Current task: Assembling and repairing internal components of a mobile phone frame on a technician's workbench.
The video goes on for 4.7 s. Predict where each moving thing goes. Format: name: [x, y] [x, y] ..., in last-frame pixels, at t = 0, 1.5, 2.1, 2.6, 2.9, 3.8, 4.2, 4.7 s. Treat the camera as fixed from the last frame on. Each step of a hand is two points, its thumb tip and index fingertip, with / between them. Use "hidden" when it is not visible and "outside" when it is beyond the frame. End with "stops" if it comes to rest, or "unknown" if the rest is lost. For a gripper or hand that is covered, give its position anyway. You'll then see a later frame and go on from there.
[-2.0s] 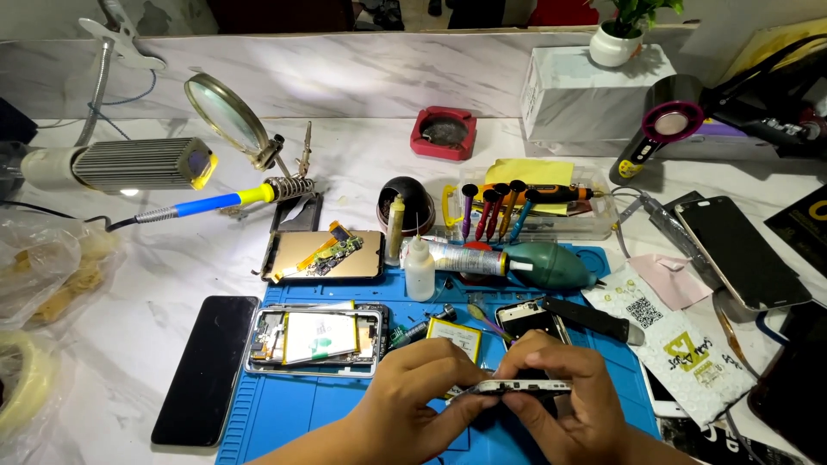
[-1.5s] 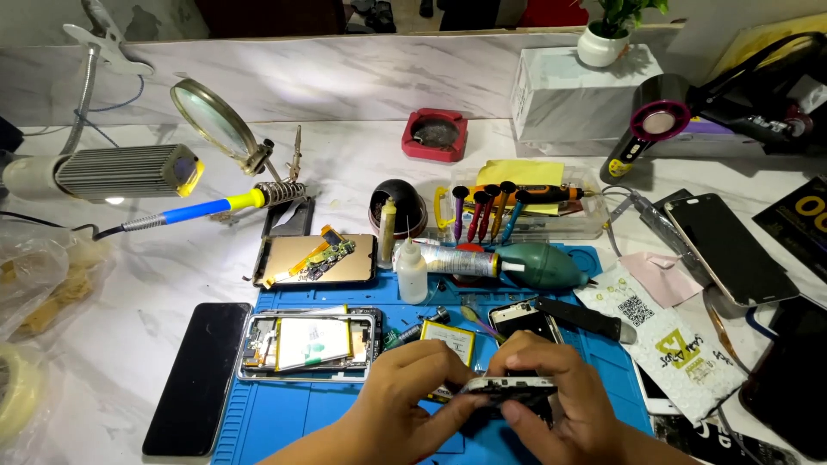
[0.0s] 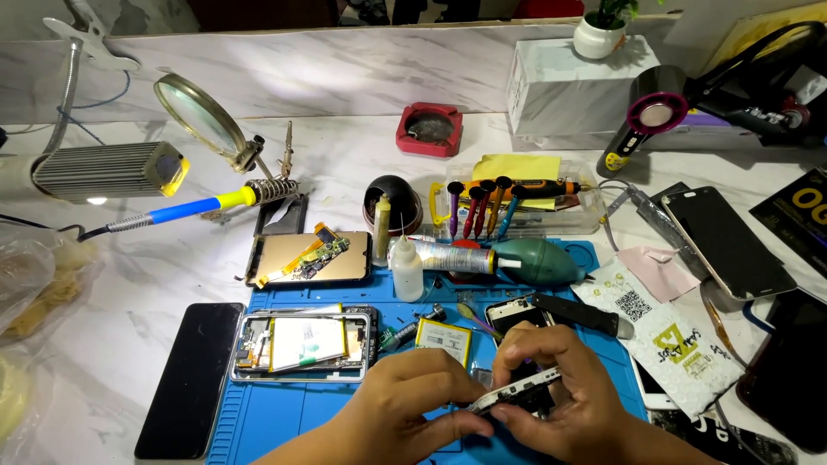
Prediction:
opened phone frame with exposed internals: [517, 391] [512, 384] [509, 373] [509, 379] [510, 372] [509, 376] stops
left hand: [485, 434]/[484, 400] [477, 396]/[470, 386] [273, 346]/[311, 322] [0, 316]/[12, 299] [9, 294]/[24, 289] outside outside outside
right hand: [494, 406]/[509, 359] [494, 396]/[528, 351] [501, 355]/[516, 322] [505, 360]/[517, 317] [508, 355]/[514, 311] [503, 358]/[505, 321] [503, 363]/[505, 322] [505, 364]/[512, 325]

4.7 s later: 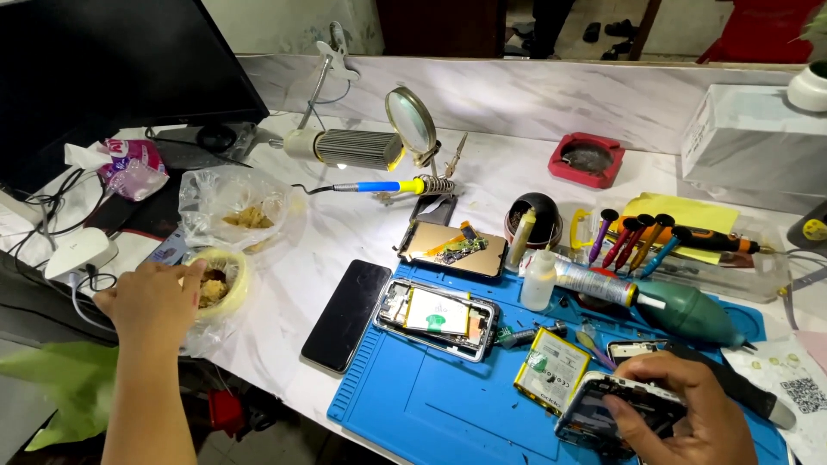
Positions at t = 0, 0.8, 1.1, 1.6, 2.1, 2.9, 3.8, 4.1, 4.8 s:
opened phone frame with exposed internals: [618, 413] [607, 404] [605, 385] [598, 384] [602, 327] [546, 280] [566, 318] stops
small black speaker module: hidden hidden hidden hidden [604, 399] [600, 396] [554, 374] [550, 376] [546, 379]
piece of fried food: [212, 291] [251, 275] hidden hidden hidden hidden hidden hidden hidden
left hand: [198, 261]/[197, 292] [587, 340]/[609, 297] [577, 328]/[578, 345] [596, 362]/[589, 349] [548, 295]/[555, 309] [512, 261]/[577, 264] [518, 295]/[607, 320] stops
right hand: [616, 397]/[633, 363] [618, 389]/[632, 355] [631, 369]/[631, 345] [629, 371]/[621, 336] [639, 357]/[637, 346] [597, 403]/[592, 371] [572, 411]/[563, 390] [577, 409]/[561, 387] [560, 407]/[555, 389]

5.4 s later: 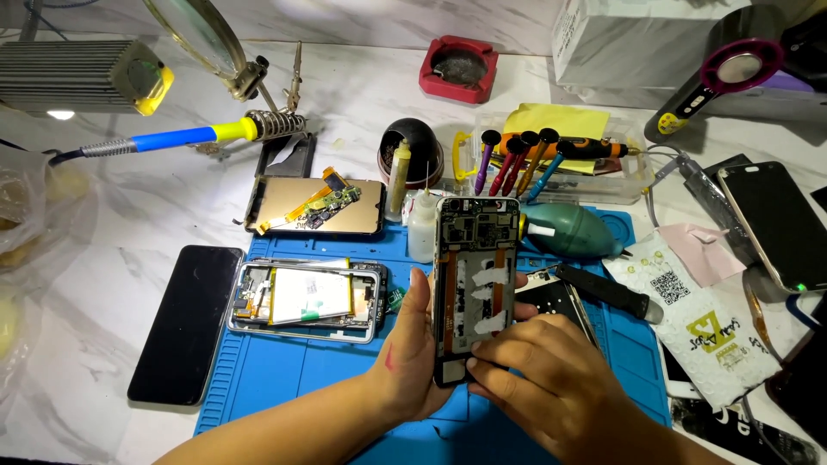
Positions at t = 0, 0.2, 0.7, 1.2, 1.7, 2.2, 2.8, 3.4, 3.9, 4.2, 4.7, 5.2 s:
opened phone frame with exposed internals: [476, 287] [479, 295] [461, 273] [476, 289] [502, 320] [511, 331] [429, 265] [321, 205] [472, 358] [466, 352] [480, 388] [475, 372]
black-handled scraper tool: [607, 292] [607, 292] [607, 292] [607, 292] [607, 292] [607, 292] [607, 292] [604, 278] [630, 262] [587, 334] [559, 361] [562, 342]
small black speaker module: [459, 371] [458, 395] [457, 414] [467, 414] [467, 414] [467, 414] [467, 414] [467, 414] hidden hidden hidden hidden
left hand: [414, 273]/[514, 278] [408, 274]/[526, 284] [415, 257]/[484, 235] [443, 274]/[488, 242] [462, 291]/[541, 301] [474, 299]/[548, 322] [375, 236]/[456, 207] [267, 210]/[334, 153] [468, 297]/[503, 281] [435, 262]/[517, 282] [479, 288]/[539, 332] [450, 280]/[533, 316]
right hand: [475, 391]/[471, 373] [492, 418]/[471, 404] [460, 421]/[465, 390] [478, 388]/[479, 344] [546, 325]/[545, 295] [536, 327]/[527, 303] [553, 322]/[546, 307] [609, 255]/[613, 250] [593, 281]/[625, 246] [574, 350]/[645, 295] [549, 371]/[587, 307] [552, 357]/[601, 295]

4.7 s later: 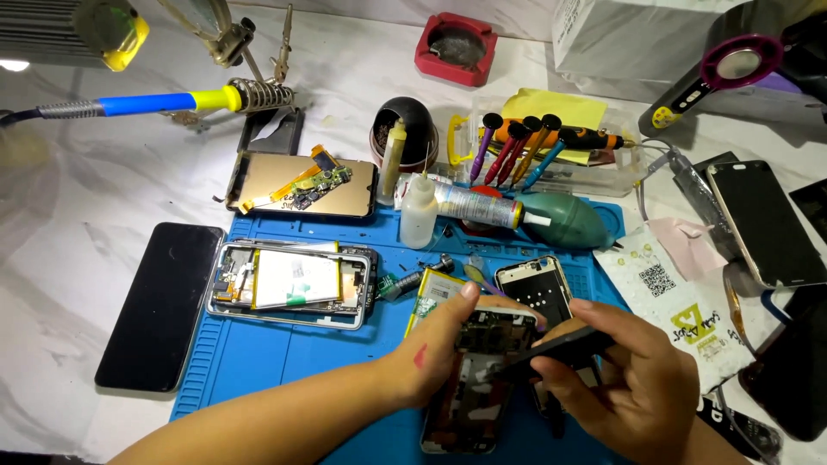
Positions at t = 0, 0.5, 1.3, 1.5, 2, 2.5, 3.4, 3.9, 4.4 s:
opened phone frame with exposed internals: [476, 380] [475, 365] [482, 375] [477, 373] [477, 373] [478, 372] [474, 368] [471, 359] [472, 361]
black-handled scraper tool: [553, 353] [563, 334] [538, 380] [523, 369] [514, 375] [523, 369] [516, 394] [510, 401] [523, 398]
left hand: [478, 278]/[537, 325] [453, 270]/[535, 309] [477, 306]/[548, 335] [472, 296]/[540, 323] [472, 295]/[538, 324] [471, 300]/[541, 327] [467, 291]/[535, 319] [459, 282]/[531, 304] [460, 280]/[532, 305]
right hand: [546, 364]/[587, 300] [551, 351]/[604, 289] [523, 394]/[524, 374] [509, 382]/[522, 370] [497, 392]/[517, 357] [498, 387]/[521, 343] [492, 401]/[507, 366] [487, 401]/[512, 384] [498, 387]/[528, 365]

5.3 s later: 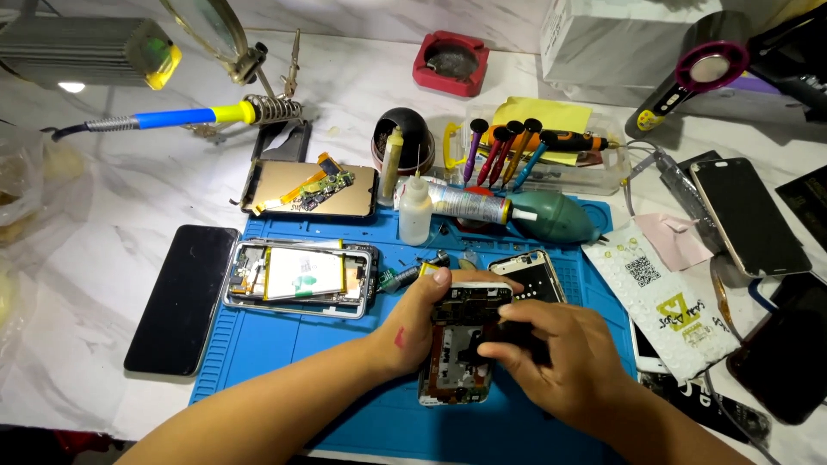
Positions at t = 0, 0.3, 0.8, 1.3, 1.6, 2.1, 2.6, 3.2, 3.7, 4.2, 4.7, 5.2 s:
black-handled scraper tool: [512, 336] [501, 343] [497, 350] [523, 351] [514, 342] [496, 333] [494, 325] [492, 344] [494, 347] [506, 363] [481, 372] [456, 377]
left hand: [449, 268]/[513, 292] [446, 265]/[510, 291] [449, 272]/[515, 297] [449, 271]/[515, 296] [448, 265]/[516, 289] [445, 257]/[512, 285] [441, 255]/[508, 282] [442, 257]/[514, 283] [440, 255]/[510, 276] [442, 283]/[522, 301] [448, 306]/[515, 306] [435, 271]/[503, 286]
right hand: [478, 356]/[500, 315] [472, 358]/[494, 318] [468, 361]/[488, 323] [491, 358]/[515, 325] [490, 349]/[515, 314] [474, 345]/[489, 300] [477, 334]/[489, 288] [457, 371]/[453, 337] [467, 359]/[484, 320] [495, 369]/[519, 372] [473, 378]/[503, 382] [446, 386]/[458, 366]

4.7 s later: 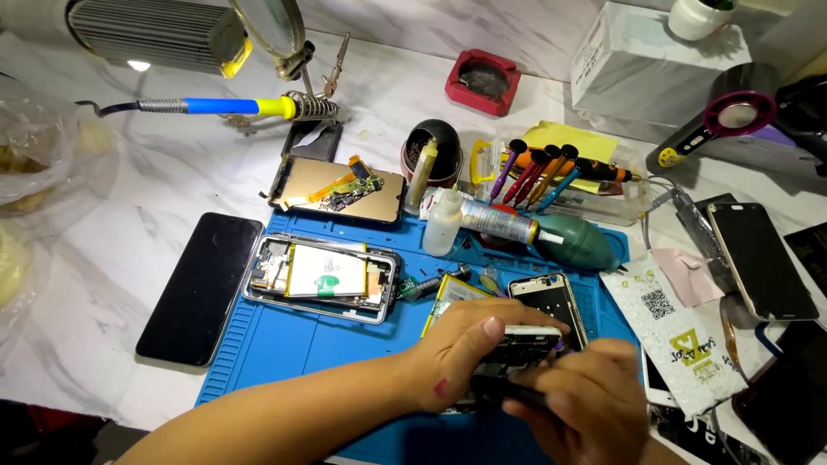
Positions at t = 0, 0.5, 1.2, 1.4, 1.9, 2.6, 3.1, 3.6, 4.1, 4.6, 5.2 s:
opened phone frame with exposed internals: [504, 366] [487, 357] [491, 353] [495, 353] [501, 352] [496, 347] stops
black-handled scraper tool: [514, 391] [488, 394] [558, 357] [559, 355] [589, 366] [534, 367] [527, 375] [538, 356] [545, 358] [551, 352] [581, 351]
left hand: [500, 324]/[555, 329] [482, 286]/[540, 308] [491, 281]/[544, 318] [493, 283]/[545, 321] [499, 282]/[549, 306] [489, 271]/[541, 321] [489, 273]/[540, 317] [491, 278]/[543, 309] [491, 270]/[537, 330] [490, 269]/[537, 328] [492, 275]/[543, 321]
right hand: [507, 397]/[535, 404] [476, 402]/[493, 383] [551, 368]/[582, 348] [545, 361]/[583, 347] [581, 375]/[637, 350] [513, 375]/[537, 353] [516, 381]/[536, 365] [514, 361]/[530, 337] [522, 365]/[551, 340] [526, 359]/[566, 333] [560, 353]/[618, 337]

